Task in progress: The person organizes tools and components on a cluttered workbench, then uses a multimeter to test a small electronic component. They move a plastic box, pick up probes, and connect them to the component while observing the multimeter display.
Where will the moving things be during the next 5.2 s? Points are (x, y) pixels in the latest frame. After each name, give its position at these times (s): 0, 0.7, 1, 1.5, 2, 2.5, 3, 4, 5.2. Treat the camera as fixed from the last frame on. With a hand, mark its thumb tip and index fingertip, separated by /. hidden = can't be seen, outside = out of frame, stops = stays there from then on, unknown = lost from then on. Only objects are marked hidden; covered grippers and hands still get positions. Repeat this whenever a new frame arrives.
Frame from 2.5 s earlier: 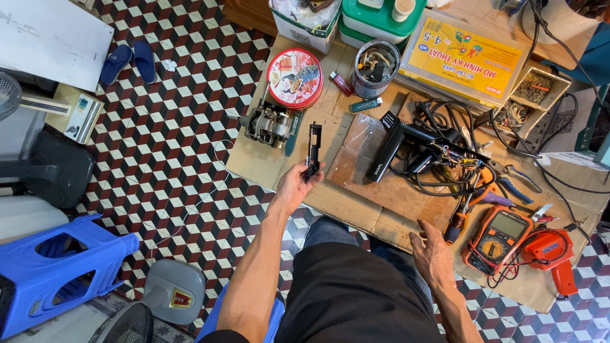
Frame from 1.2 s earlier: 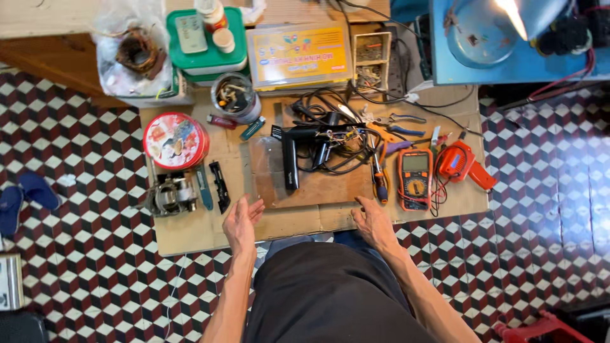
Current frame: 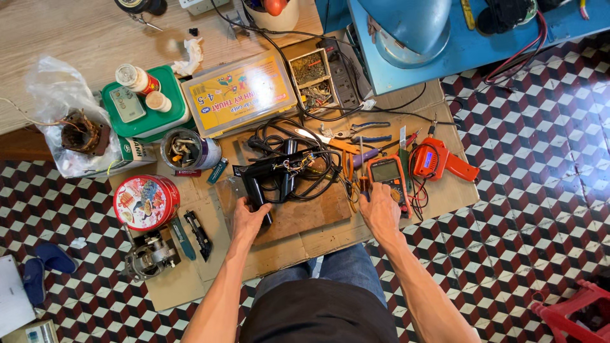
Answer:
black opened hair dryer: (259, 177) (310, 189) (352, 157) (370, 142) (369, 145) (361, 141) stops
black handle shell with tangled power cord: (288, 157) (288, 157) (288, 157) (288, 157) (284, 174) (293, 179) (326, 170) (312, 147) (290, 146)
round clear ashtray tub: (187, 151) (187, 151) (187, 151) (187, 151) (187, 151) (187, 151) (187, 151) (187, 151) (159, 161)
left hand: (268, 204)/(253, 199) (302, 209)/(286, 195) (254, 192)/(241, 196) (240, 191)/(229, 168) (259, 175)/(244, 174) (277, 187)/(278, 196) (320, 179)/(323, 178) (301, 195)/(295, 184) (152, 176)/(155, 172)
right hand: (362, 195)/(372, 188) (334, 194)/(327, 170) (357, 176)/(365, 168) (370, 170)/(380, 165) (371, 169)/(384, 162) (301, 189)/(318, 176) (338, 181)/(338, 170) (304, 168)/(312, 155) (301, 173)/(308, 162)

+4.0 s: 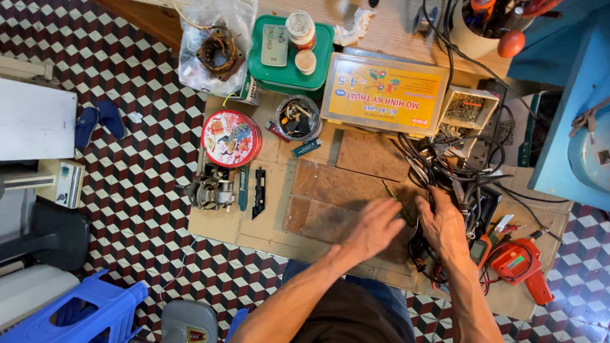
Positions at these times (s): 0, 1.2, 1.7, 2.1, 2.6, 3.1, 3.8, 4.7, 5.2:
plastic box with large yellow label: (385, 94) (385, 94) (385, 94) (385, 94) (385, 94) (385, 94) (404, 91) (411, 90) (338, 195)
round clear ashtray tub: (297, 118) (270, 99) (288, 102) stops
left hand: (402, 221)/(398, 203) (259, 111)/(261, 106) (301, 142)/(304, 138) (309, 140)/(310, 141) (293, 153)/(288, 152) (274, 143)/(273, 137) (366, 95)/(357, 98) (379, 92)/(372, 91) (294, 198)/(301, 190)
right hand: (420, 196)/(431, 184) (410, 197)/(418, 185) (404, 198)/(413, 188) (398, 195)/(406, 185) (393, 193)/(401, 183) (408, 172)/(422, 160) (447, 123)/(454, 122) (458, 109)/(458, 117) (393, 212)/(397, 216)

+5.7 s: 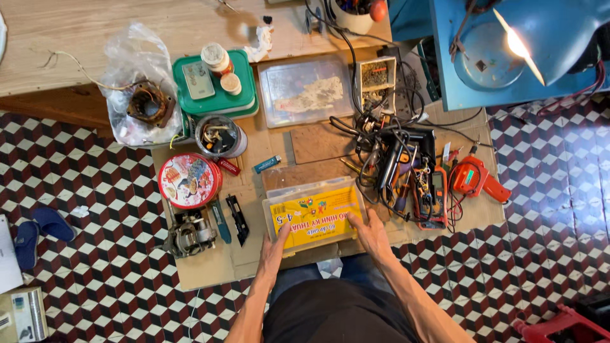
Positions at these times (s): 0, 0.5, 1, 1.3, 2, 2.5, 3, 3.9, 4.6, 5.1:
plastic box with large yellow label: (315, 216) (323, 214) (311, 225) (312, 221) (316, 221) (310, 209) (293, 100) (314, 85) (320, 86) (332, 182)
left hand: (286, 228)/(280, 220) (293, 221)/(280, 217) (291, 231)/(285, 224) (290, 226)/(285, 222) (287, 224)/(285, 220) (279, 212)/(265, 209) (268, 110)/(252, 114) (272, 83)/(275, 83) (285, 90)/(278, 82) (276, 183)/(282, 171)
right hand: (351, 215)/(356, 218) (356, 209)/(363, 210) (298, 132)/(293, 136) (288, 111)/(284, 118) (355, 190)/(362, 181) (354, 203)/(361, 193) (347, 209)/(352, 199) (350, 221)/(354, 215) (367, 237)/(367, 231) (377, 191)/(366, 183)

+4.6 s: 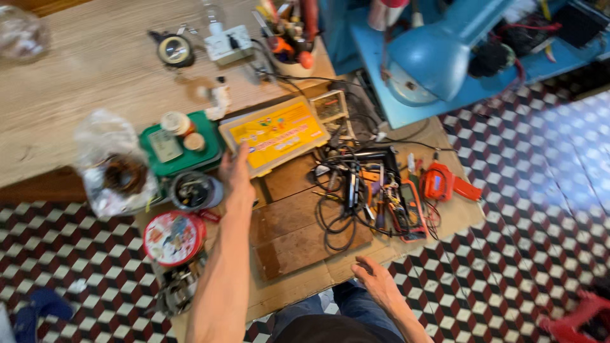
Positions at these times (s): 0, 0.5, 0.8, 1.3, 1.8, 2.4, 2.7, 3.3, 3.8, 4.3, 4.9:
black opened hair dryer: (385, 160) (385, 160) (385, 160) (385, 160) (385, 160) (385, 160) (385, 160) (381, 153) (430, 146) (297, 233) (278, 242)
plastic box with large yellow label: (274, 134) (303, 221) (332, 224) (391, 270) (385, 234) (301, 235) (298, 241) (304, 238) (305, 235) (310, 234) (310, 234)
round clear ashtray tub: (195, 191) (195, 191) (196, 194) (205, 192) (305, 235) hidden hidden hidden hidden hidden hidden
left hand: (243, 144)/(237, 137) (247, 237)/(254, 222) (222, 203)/(179, 202) (228, 190)/(174, 184) (325, 248)/(289, 217) (262, 251)/(258, 240) (255, 254)/(235, 244) (269, 286)/(233, 284) (280, 266)/(252, 262) (285, 259)/(273, 245) (289, 257)/(265, 250)
right hand: (355, 267)/(355, 259) (347, 223)/(338, 215) (370, 236)/(364, 234) (431, 284)/(424, 278) (426, 259)/(417, 246) (344, 235)/(335, 226) (387, 208)/(387, 203) (380, 175)/(396, 175) (430, 180)/(436, 176) (341, 234)/(328, 211) (384, 193)/(381, 189)

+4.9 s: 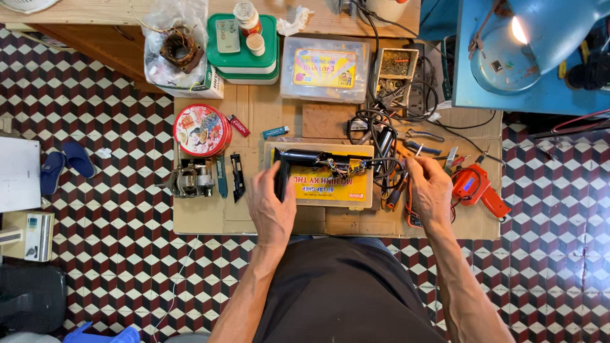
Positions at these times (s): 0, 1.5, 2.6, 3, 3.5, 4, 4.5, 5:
black opened hair dryer: (294, 160) (273, 158) stops
orange multimeter with test leads: (428, 193) (428, 193) (421, 180) (455, 186) (450, 179) (529, 178) (572, 245) (405, 242)
left hand: (296, 181)/(278, 166) (337, 189)/(335, 185) (370, 187)/(376, 188) (446, 205)/(429, 189) (461, 190)/(459, 185) (496, 178)/(527, 166) (521, 252)/(577, 234) (424, 259)/(419, 214)
right hand: (410, 161)/(407, 159) (406, 179)/(405, 168) (406, 201)/(446, 183) (438, 217)/(478, 190) (492, 235)/(470, 186) (438, 218)/(436, 209) (540, 309)/(544, 287) outside

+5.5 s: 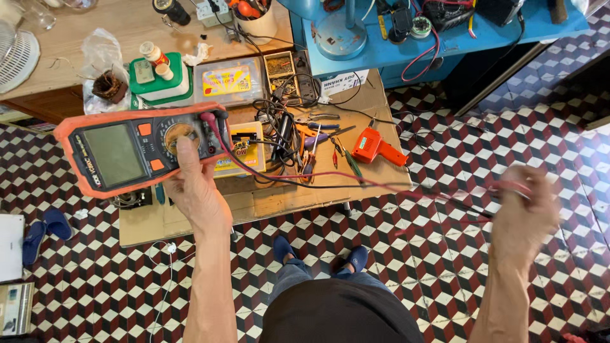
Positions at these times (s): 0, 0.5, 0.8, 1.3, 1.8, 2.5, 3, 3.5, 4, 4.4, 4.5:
orange multimeter with test leads: (145, 150) (192, 197) (214, 191) (236, 174) (323, 200) (346, 209) (327, 196) stops
orange and black screwdriver: (309, 164) (309, 164) (309, 164) (323, 156) (354, 170) (378, 165) (369, 163) (383, 158) (321, 105) (251, 24) (259, 35)
green utility knife: (352, 164) (352, 164) (352, 164) (352, 164) (350, 167) (369, 164) (356, 168) (365, 160) (314, 115) (260, 45) (268, 58)
purple-handled file: (319, 139) (319, 139) (319, 139) (319, 139) (319, 139) (319, 139) (319, 139) (335, 142) (323, 147) (314, 150) (317, 155)
left hand: (181, 148)/(178, 135) (192, 208)/(205, 182) (209, 192)/(226, 177) (236, 160)/(248, 168) (319, 183)/(317, 185) (340, 191)/(337, 192) (324, 167)/(317, 158) (326, 150)/(324, 148) (312, 145)/(312, 139) (318, 146)/(317, 145) (316, 151)/(314, 151)
right hand: (512, 185)/(514, 179) (355, 234)/(351, 227) (323, 174)/(323, 177) (322, 167)/(329, 163) (351, 178)/(359, 175) (370, 178)/(376, 182) (360, 173)/(364, 176) (370, 171)/(377, 163) (317, 118)/(323, 107) (257, 47)/(261, 37) (264, 56)/(268, 46)

